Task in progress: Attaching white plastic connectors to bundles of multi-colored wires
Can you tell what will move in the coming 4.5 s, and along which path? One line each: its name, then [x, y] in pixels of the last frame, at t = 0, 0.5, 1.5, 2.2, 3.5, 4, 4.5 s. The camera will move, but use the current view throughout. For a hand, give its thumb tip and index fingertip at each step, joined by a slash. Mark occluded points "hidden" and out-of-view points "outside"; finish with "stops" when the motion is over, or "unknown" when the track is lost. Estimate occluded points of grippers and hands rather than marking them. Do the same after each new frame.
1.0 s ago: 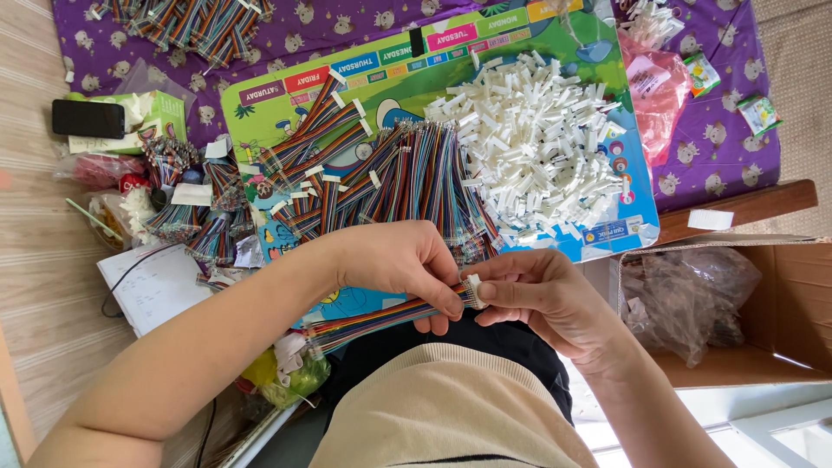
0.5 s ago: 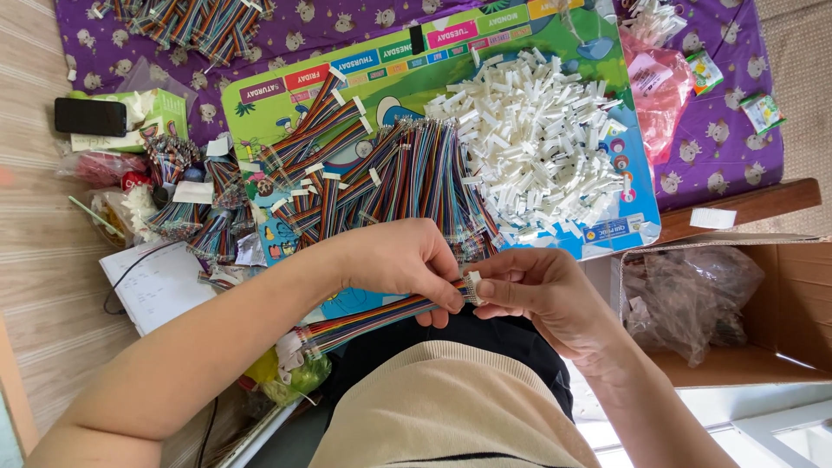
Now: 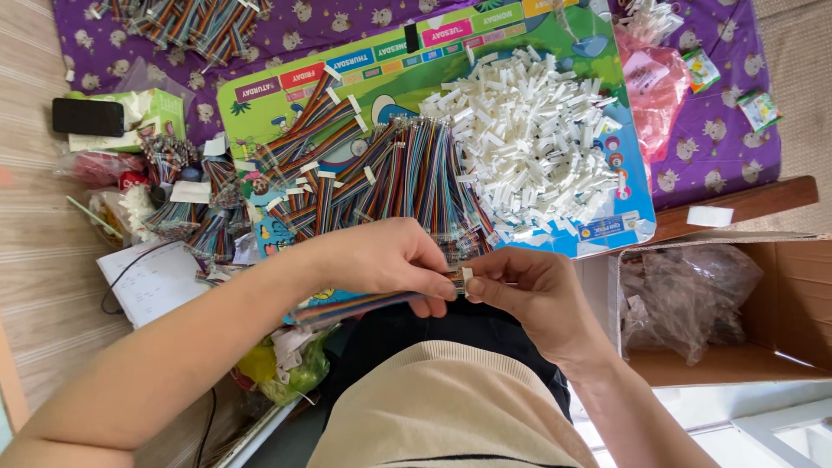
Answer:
multi-colored wire bundle: [372, 302] [377, 297] [437, 288] [440, 286] [444, 276] [441, 269] [436, 259]
white plastic connector: [467, 279] [470, 274] [466, 277] [466, 277] [461, 269] [458, 267] [455, 255]
left hand: [450, 291]/[457, 304] [451, 276]/[463, 292] [441, 264]/[427, 283] [442, 264]/[433, 284] [442, 263]/[437, 282] [442, 268]/[438, 288] [439, 264]/[419, 278]
right hand: [468, 285]/[462, 273] [469, 281]/[462, 269] [467, 282]/[460, 272] [466, 284]/[461, 274] [461, 278]/[457, 267] [456, 274]/[454, 263] [459, 262]/[456, 250]

